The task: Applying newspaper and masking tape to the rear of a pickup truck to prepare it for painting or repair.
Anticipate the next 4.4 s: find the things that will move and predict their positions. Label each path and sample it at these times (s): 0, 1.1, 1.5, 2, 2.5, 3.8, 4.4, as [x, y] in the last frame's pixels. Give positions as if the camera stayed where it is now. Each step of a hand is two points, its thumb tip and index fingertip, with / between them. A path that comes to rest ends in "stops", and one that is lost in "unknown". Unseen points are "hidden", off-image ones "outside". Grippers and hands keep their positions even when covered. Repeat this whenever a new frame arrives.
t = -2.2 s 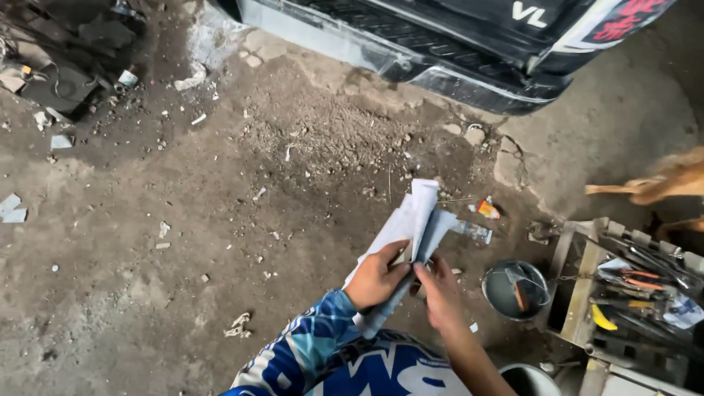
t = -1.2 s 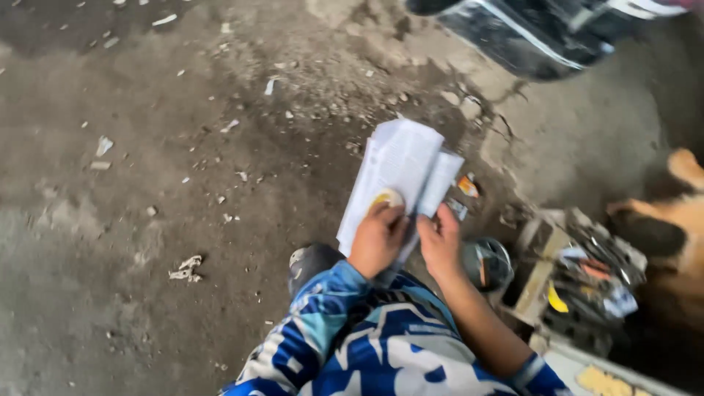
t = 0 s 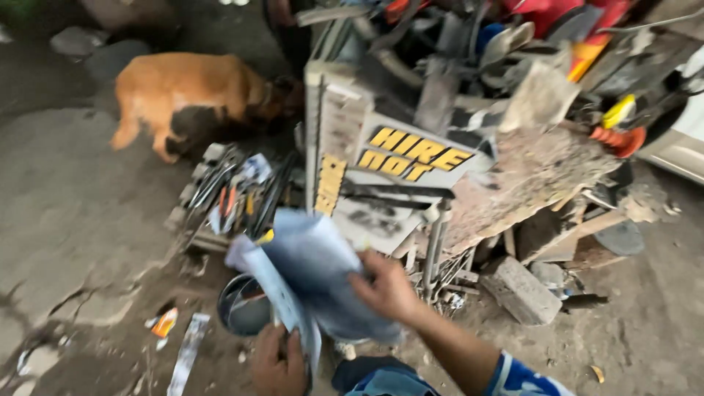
folded newspaper sheet with blue advert: [324, 275] [343, 236] [352, 218] [378, 275] [343, 279] [317, 348] outside
stack of newspapers: [277, 295] [421, 32] [462, 68] [462, 68] [462, 68] outside outside
masking tape roll: hidden [367, 62] [308, 177] [263, 264] [326, 320] hidden hidden
left hand: [293, 332]/[286, 327] [393, 124]/[410, 108] [283, 259]/[283, 241] [292, 292]/[288, 277] [383, 338]/[342, 315] outside outside
right hand: [351, 278]/[350, 260] [512, 208]/[492, 215] [413, 265]/[401, 238] [373, 283]/[370, 275] [352, 331]/[349, 323] [475, 22]/[453, 2] [264, 378]/[249, 370]

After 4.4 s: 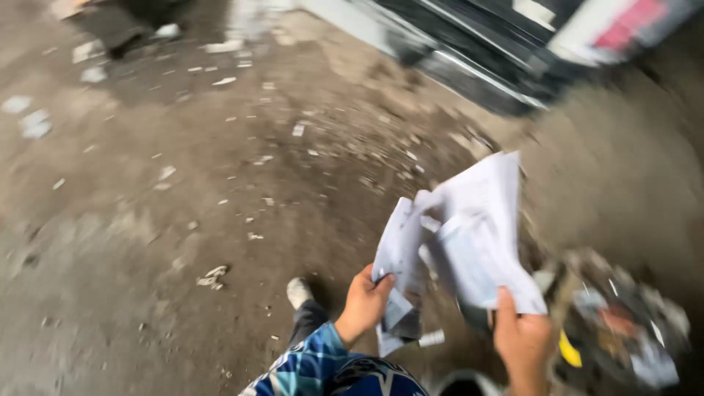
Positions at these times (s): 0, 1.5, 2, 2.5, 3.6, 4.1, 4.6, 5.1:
folded newspaper sheet with blue advert: [400, 264] outside outside outside outside outside outside outside
stack of newspapers: [484, 231] hidden outside hidden hidden hidden hidden hidden
left hand: [394, 275]/[397, 271] [165, 2]/outside outside outside outside outside outside outside

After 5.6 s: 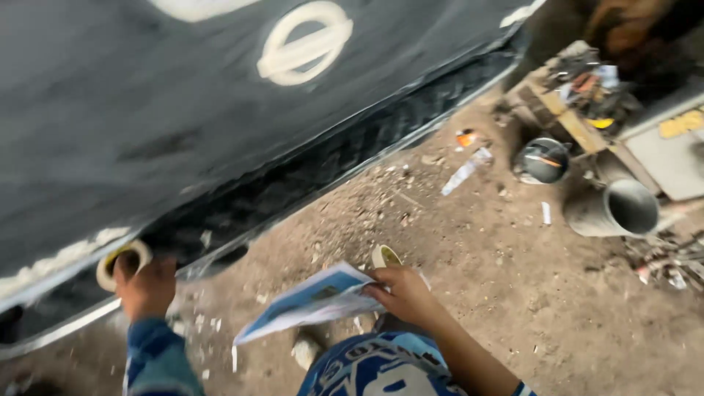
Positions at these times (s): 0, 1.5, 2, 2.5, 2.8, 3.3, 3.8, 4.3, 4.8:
folded newspaper sheet with blue advert: [313, 300] [418, 230] [417, 233] [425, 239] [438, 210] [413, 213] [405, 181] [385, 233] [408, 263]
masking tape roll: [386, 260] hidden hidden hidden hidden hidden hidden [628, 225] [624, 215]
right hand: [366, 291]/[364, 278] [429, 247]/[428, 243] [427, 251]/[427, 247] [436, 261]/[438, 257] [431, 248]/[430, 244] [540, 234]/[540, 235] [538, 233]/[539, 222] [608, 251]/[611, 249] [601, 249]/[600, 236]

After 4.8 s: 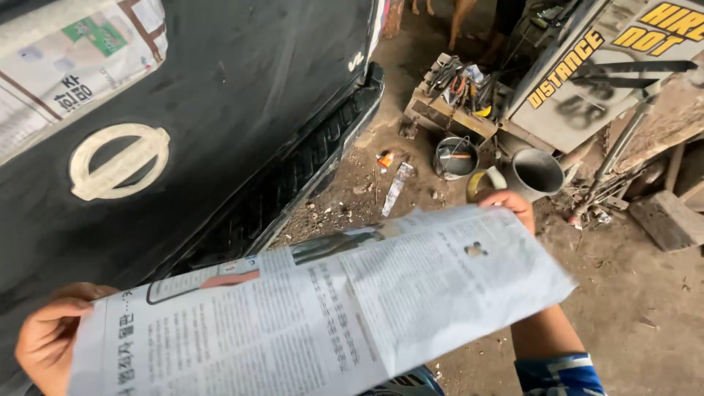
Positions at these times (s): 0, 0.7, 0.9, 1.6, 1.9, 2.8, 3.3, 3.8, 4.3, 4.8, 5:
folded newspaper sheet with blue advert: [330, 303] [328, 289] [317, 283] [323, 242] [323, 226] [312, 240] [299, 232] [297, 238] [311, 236] [310, 243] [309, 245]
masking tape roll: [486, 185] [503, 194] [514, 193] [378, 171] [375, 170] [367, 166] hidden hidden hidden [363, 149] [361, 148]
left hand: [102, 306]/[94, 315] [143, 283]/[139, 265] [144, 282]/[141, 268] [261, 246]/[267, 225] [270, 256]/[245, 205] [264, 243]/[261, 230] [233, 236]/[230, 227] [237, 236]/[234, 225] [243, 231]/[245, 223] [239, 230]/[241, 222] [237, 230]/[238, 226]
right hand: [484, 218]/[479, 208] [508, 212]/[509, 203] [516, 212]/[515, 205] [371, 223]/[365, 219] [378, 209]/[369, 205] [371, 209]/[364, 195] [350, 243]/[339, 231] [351, 232]/[341, 214] [355, 195]/[350, 179] [358, 181]/[353, 171] [359, 180]/[354, 172]

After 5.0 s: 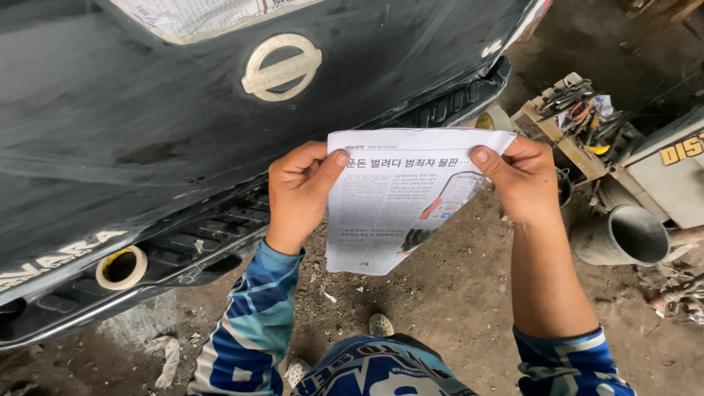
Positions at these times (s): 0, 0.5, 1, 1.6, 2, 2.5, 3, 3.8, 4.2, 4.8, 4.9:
folded newspaper sheet with blue advert: [401, 198] [399, 193] [250, 220] [103, 196] [95, 188] [93, 185] [103, 182] [112, 170] [124, 173] [120, 181] [71, 170]
masking tape roll: [494, 120] [486, 113] [388, 128] [144, 137] [218, 111] [228, 108] [222, 100] [243, 157] [257, 173] [243, 156] [242, 167]
left hand: [344, 157]/[345, 154] [337, 157]/[339, 153] [164, 198]/[162, 199] outside outside outside [120, 117]/[109, 59] [120, 93]/[108, 37] [153, 111]/[101, 38] [135, 105]/[114, 49] [166, 166]/[176, 122]
right hand: [477, 153]/[473, 144] [470, 146]/[468, 136] [343, 160]/[345, 124] [95, 178]/[51, 130] [158, 133]/[137, 84] [159, 127]/[143, 79] [157, 127]/[143, 76] [199, 177]/[191, 134] [214, 198]/[217, 159] [213, 173]/[210, 171] [209, 188]/[209, 184]

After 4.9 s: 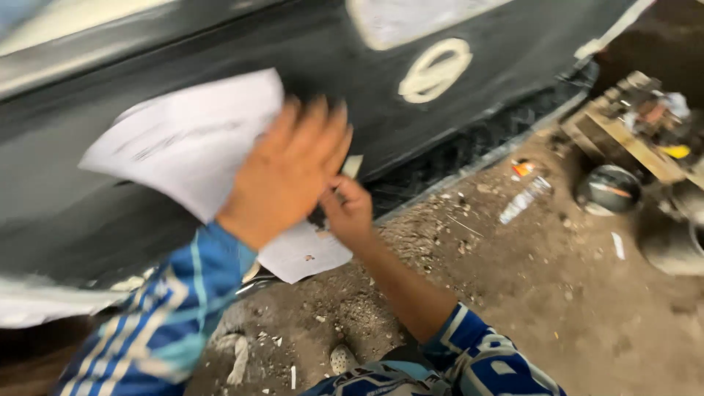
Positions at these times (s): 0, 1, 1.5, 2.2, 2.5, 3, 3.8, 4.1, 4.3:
folded newspaper sheet with blue advert: [225, 165] [256, 263] [160, 194] [264, 248] [265, 257] [269, 251] [219, 200] [305, 260] [330, 256]
masking tape roll: [351, 167] [389, 256] [404, 180] [340, 208] [375, 241] [388, 224] [364, 216] [391, 238] [428, 262]
left hand: [318, 160]/[334, 120] [188, 216]/[198, 223] [276, 204]/[266, 212] [237, 232]/[246, 236] [202, 226]/[218, 225] [228, 214]/[228, 218] [302, 234]/[302, 231] [258, 218]/[259, 215] [166, 217]/[161, 187]
right hand: [321, 187]/[319, 183] [365, 282]/[367, 279] [344, 227]/[357, 210] [314, 256]/[323, 253] [361, 279]/[365, 278] [342, 269]/[348, 235] [322, 243]/[327, 243] [351, 264]/[354, 263] [394, 278]/[394, 281]

